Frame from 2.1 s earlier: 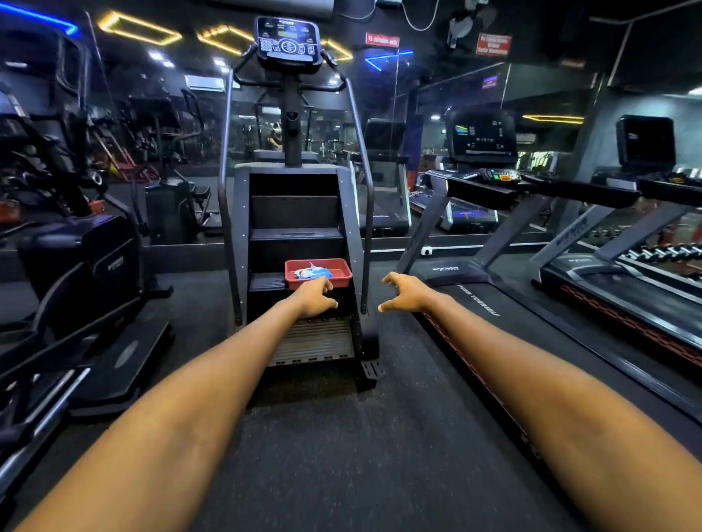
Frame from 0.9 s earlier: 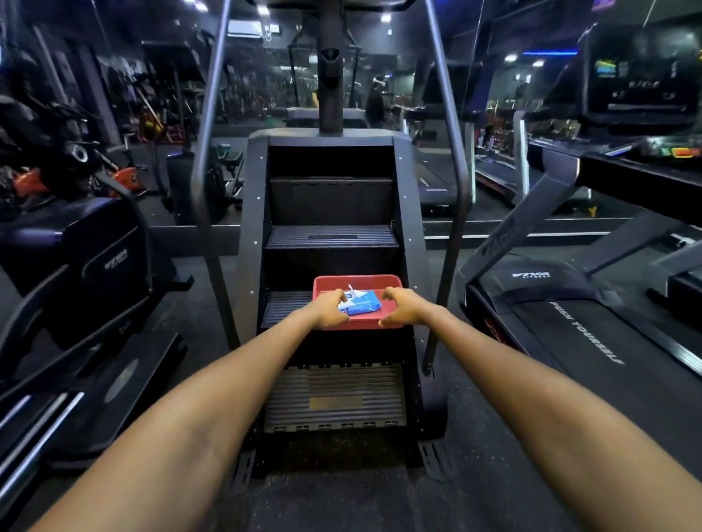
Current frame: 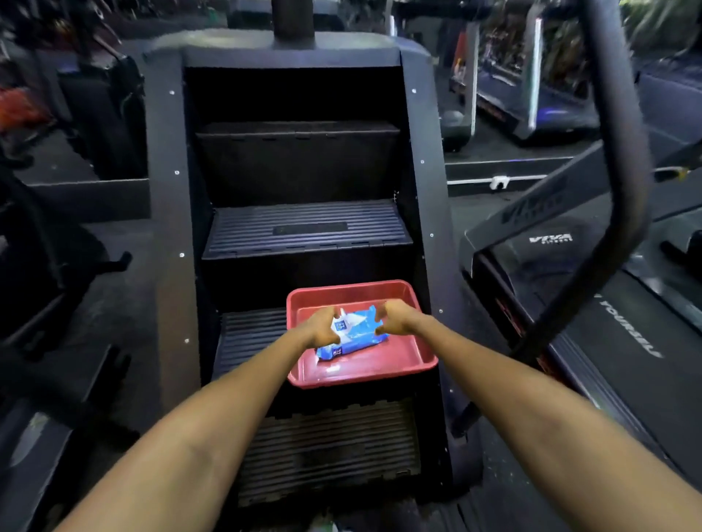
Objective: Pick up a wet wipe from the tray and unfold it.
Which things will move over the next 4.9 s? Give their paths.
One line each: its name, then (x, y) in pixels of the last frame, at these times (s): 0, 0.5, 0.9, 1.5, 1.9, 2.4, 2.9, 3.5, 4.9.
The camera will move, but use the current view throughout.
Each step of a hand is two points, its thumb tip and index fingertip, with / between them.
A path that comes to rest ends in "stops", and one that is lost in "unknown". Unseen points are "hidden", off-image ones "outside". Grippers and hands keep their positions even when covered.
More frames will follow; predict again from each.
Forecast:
white wet wipe: hidden hidden hidden (360, 302) (370, 330) (470, 444) outside outside (639, 149)
left hand: (335, 339)/(333, 316) (333, 332)/(328, 314) (331, 331)/(325, 315) (331, 311)/(328, 292) (338, 338)/(340, 312) (402, 430)/(402, 389) outside outside (607, 161)/(597, 148)
right hand: (378, 333)/(381, 319) (366, 325)/(362, 317) (361, 322)/(356, 324) (370, 303)/(363, 302) (385, 331)/(381, 334) (486, 443)/(475, 438) outside outside (650, 147)/(646, 156)

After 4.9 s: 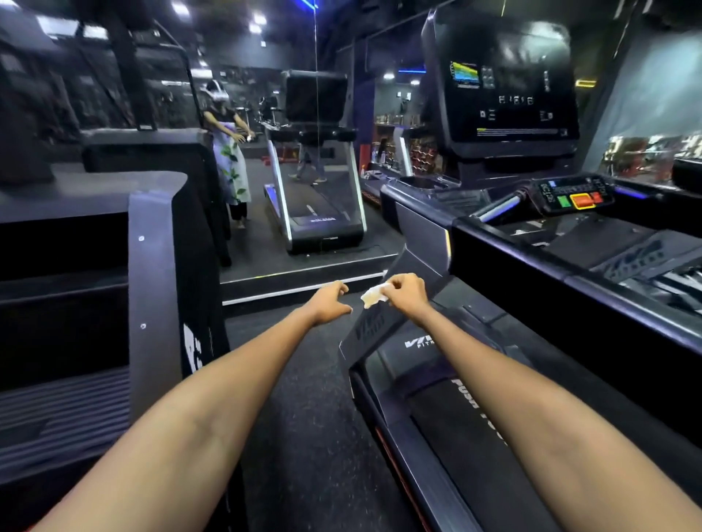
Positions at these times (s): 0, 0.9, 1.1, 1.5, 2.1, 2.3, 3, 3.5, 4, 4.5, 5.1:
white wet wipe: (375, 294) (351, 251) (348, 248) (346, 244) (345, 257) (342, 258) (341, 254) stops
left hand: (349, 308)/(344, 291) (352, 253)/(351, 250) (344, 244)/(345, 245) (339, 241)/(341, 242) (340, 253)/(344, 255) (343, 254)/(348, 262) (333, 246)/(338, 252) (324, 251)/(325, 243) (325, 253)/(331, 244) (326, 252)/(324, 246) (328, 262)/(341, 255)
right hand: (385, 291)/(385, 300) (357, 251)/(354, 254) (356, 250)/(356, 252) (353, 246)/(353, 246) (341, 254)/(347, 252) (343, 254)/(342, 255) (348, 246)/(347, 248) (355, 245)/(365, 242) (352, 256)/(350, 250) (356, 246)/(353, 248) (346, 242)/(345, 240)

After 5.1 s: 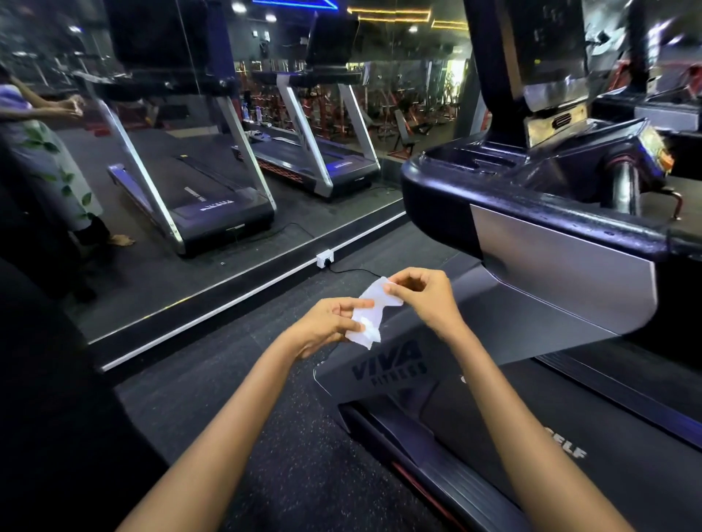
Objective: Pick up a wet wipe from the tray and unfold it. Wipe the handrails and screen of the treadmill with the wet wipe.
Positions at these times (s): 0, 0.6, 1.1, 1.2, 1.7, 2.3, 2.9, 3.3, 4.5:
white wet wipe: (372, 310) (367, 309) (377, 321) (378, 320) (440, 315) (700, 276) (697, 237) outside outside
left hand: (361, 333)/(376, 309) (363, 304)/(370, 301) (375, 298)/(381, 306) (373, 297)/(380, 305) (412, 292)/(416, 298) (580, 250)/(576, 250) (652, 231)/(636, 216) (648, 231)/(639, 213) outside
right hand: (387, 288)/(388, 286) (384, 311)/(380, 306) (387, 316)/(386, 311) (388, 317)/(386, 312) (455, 307)/(451, 305) outside (686, 245)/outside outside outside

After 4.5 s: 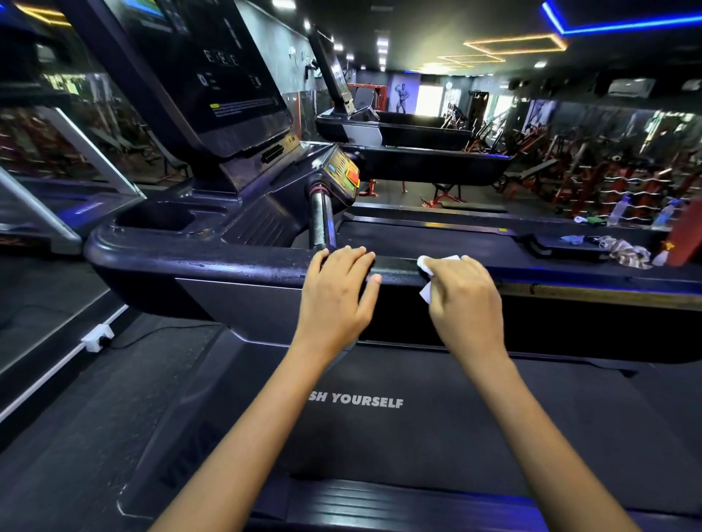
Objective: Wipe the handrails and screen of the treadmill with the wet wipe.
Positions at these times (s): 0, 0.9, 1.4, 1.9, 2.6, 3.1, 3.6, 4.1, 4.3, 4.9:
white wet wipe: (431, 272) (460, 266) (455, 265) (481, 267) (546, 287) (529, 274) (556, 259) (508, 278) (563, 275) (538, 277)
left hand: (371, 269)/(366, 253) (373, 270)/(367, 254) (373, 270)/(367, 254) (406, 272)/(397, 255) (432, 279)/(419, 261) (468, 278)/(459, 262) (469, 281)/(460, 263) (469, 282)/(458, 262) (471, 284)/(457, 263) (491, 282)/(470, 265)
right hand: (443, 277)/(428, 265) (478, 283)/(459, 263) (480, 275)/(460, 263) (491, 284)/(475, 264) (576, 300)/(554, 286) (525, 264)/(524, 288) (571, 276)/(554, 261) (513, 285)/(503, 276) (570, 278)/(559, 271) (557, 287)/(537, 274)

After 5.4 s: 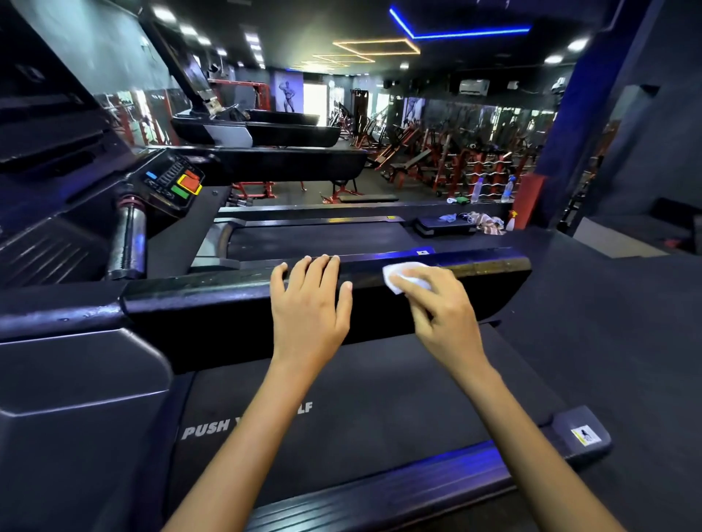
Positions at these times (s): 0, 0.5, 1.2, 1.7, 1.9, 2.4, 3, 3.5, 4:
white wet wipe: (404, 275) (429, 273) (442, 257) (438, 257) (483, 254) (497, 272) (489, 256) (527, 276) (503, 257)
left hand: (340, 279)/(327, 261) (340, 278)/(329, 261) (410, 287)/(390, 259) (410, 283)/(390, 257) (410, 283)/(390, 258) (412, 280)/(390, 257) (449, 286)/(433, 254) stops
right hand: (421, 296)/(398, 274) (442, 288)/(419, 273) (455, 276)/(429, 256) (454, 272)/(427, 258) (496, 268)/(472, 250) (515, 289)/(490, 278) (501, 270)/(481, 258) (529, 281)/(532, 263) (512, 247)/(513, 248)

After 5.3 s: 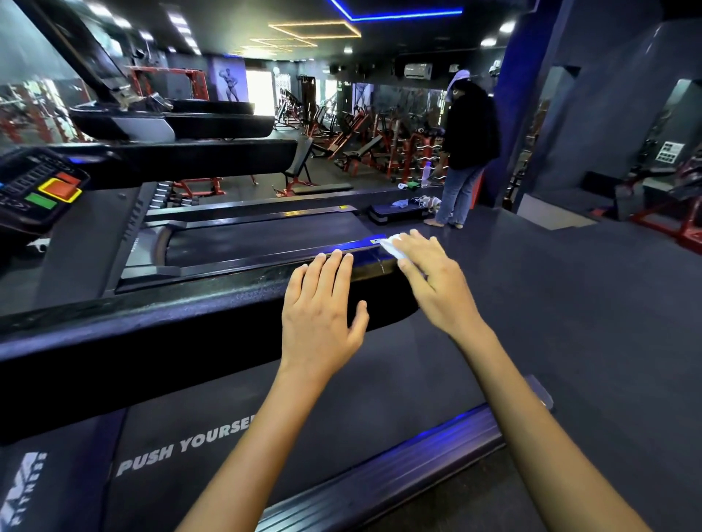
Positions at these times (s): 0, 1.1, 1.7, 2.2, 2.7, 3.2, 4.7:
white wet wipe: (394, 246) (397, 268) (393, 251) (346, 253) (278, 266) (223, 278) (84, 301)
left hand: (355, 297)/(337, 257) (319, 312)/(294, 268) (285, 315)/(257, 267) (230, 325)/(191, 285) (234, 331)/(193, 286) (113, 342)/(74, 305) (7, 406)/outside
right hand: (406, 260)/(389, 235) (404, 273)/(398, 265) (402, 248)/(387, 244) (361, 252)/(346, 250) (287, 263)/(275, 260) (241, 274)/(226, 271) (89, 300)/(81, 287)

